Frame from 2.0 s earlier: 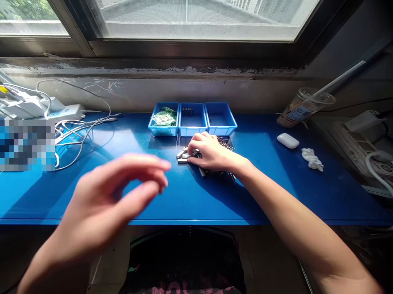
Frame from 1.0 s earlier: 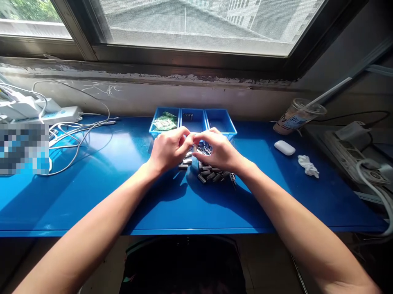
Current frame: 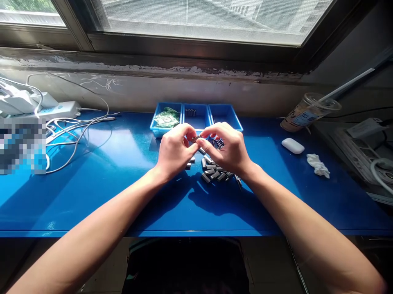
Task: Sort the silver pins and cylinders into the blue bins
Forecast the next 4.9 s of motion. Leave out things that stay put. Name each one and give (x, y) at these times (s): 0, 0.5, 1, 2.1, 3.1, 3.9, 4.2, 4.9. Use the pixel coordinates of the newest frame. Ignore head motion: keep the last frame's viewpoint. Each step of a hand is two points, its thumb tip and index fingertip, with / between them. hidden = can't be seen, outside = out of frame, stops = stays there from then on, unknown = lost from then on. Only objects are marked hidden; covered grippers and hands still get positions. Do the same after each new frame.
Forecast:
left hand: (199, 139)/(194, 140) (200, 142)/(193, 143) (199, 139)/(202, 135) (209, 138)/(194, 143) (203, 138)/(200, 137) (202, 138)/(196, 139) (200, 139)/(196, 140) (197, 142)/(194, 143)
right hand: (199, 141)/(202, 140) (199, 141)/(200, 142) (204, 137)/(198, 135) (197, 142)/(201, 142) (207, 135)/(197, 131) (204, 137)/(198, 133) (204, 138)/(197, 134) (201, 140)/(199, 138)

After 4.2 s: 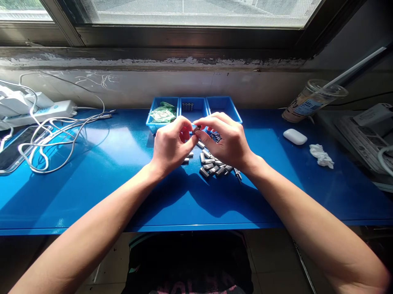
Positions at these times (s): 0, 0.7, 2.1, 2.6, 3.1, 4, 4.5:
left hand: (197, 133)/(192, 134) (194, 136)/(191, 137) (195, 139)/(197, 129) (195, 144)/(198, 127) stops
right hand: (200, 131)/(192, 128) (197, 134)/(195, 131) (199, 113)/(196, 115) (201, 113)/(197, 114) (201, 109)/(198, 108) (199, 105)/(196, 105) (198, 105)/(196, 106)

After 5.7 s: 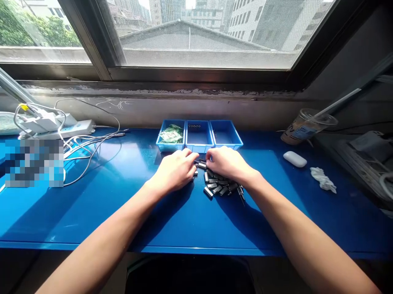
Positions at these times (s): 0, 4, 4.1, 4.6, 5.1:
thin silver pin: hidden (237, 166) (231, 164) (205, 163) (200, 155)
left hand: (194, 164)/(198, 158) (178, 292)/(200, 279) (191, 204)/(205, 189) (204, 164)/(194, 165) (196, 155)/(195, 158)
right hand: (209, 160)/(208, 163) (239, 168)/(244, 171) (232, 167)/(237, 170) (205, 165)/(211, 166) (203, 160)/(206, 161)

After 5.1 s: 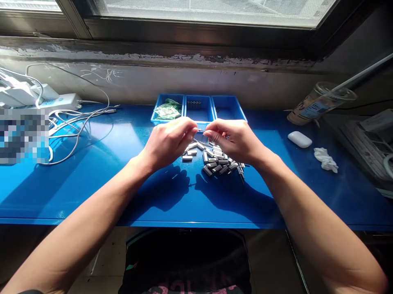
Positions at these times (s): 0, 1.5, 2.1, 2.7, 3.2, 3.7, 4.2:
thin silver pin: (201, 131) (202, 132) (262, 92) hidden hidden hidden hidden
left hand: (196, 130)/(195, 134) (198, 135)/(198, 136) (198, 137)/(200, 137) (198, 145)/(200, 142) (194, 145)/(195, 142) (190, 149)/(189, 147) (191, 151)/(191, 148)
right hand: (204, 136)/(206, 138) (207, 132)/(203, 134) (245, 103)/(246, 110) (228, 108)/(235, 117) (226, 112)/(228, 116) (195, 154)/(193, 147) (197, 149)/(194, 147)

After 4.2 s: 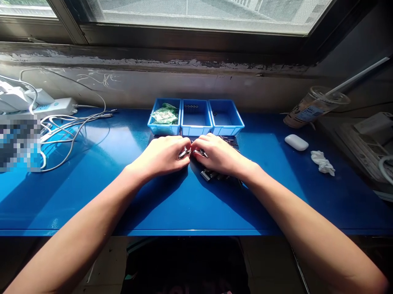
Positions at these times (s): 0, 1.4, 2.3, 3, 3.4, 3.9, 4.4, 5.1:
silver metal cylinder: (191, 151) (191, 142) hidden hidden hidden (199, 109) stops
left hand: (188, 156)/(187, 153) (193, 146)/(187, 147) (196, 148)/(190, 149) (197, 151)/(194, 149) (197, 151)/(195, 149) (190, 150)/(186, 148) (192, 151)/(192, 149) (195, 148)/(194, 146)
right hand: (194, 154)/(191, 152) (188, 146)/(197, 140) (202, 113)/(199, 113) (205, 108)/(201, 107) (205, 106)/(200, 106) (200, 123)/(200, 127) (202, 150)/(203, 150) (201, 146)/(199, 144)

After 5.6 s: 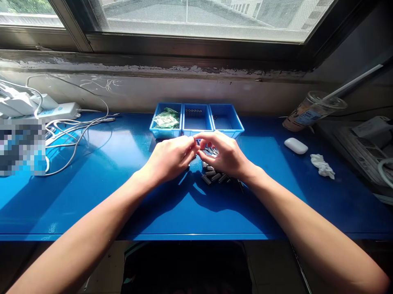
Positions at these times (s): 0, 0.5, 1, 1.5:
left hand: (195, 148)/(193, 151) (192, 138)/(188, 142) (194, 137)/(185, 146) (196, 140)/(188, 147)
right hand: (200, 149)/(193, 139) (203, 142)/(199, 147) (202, 144)/(200, 145) (202, 145)/(201, 146)

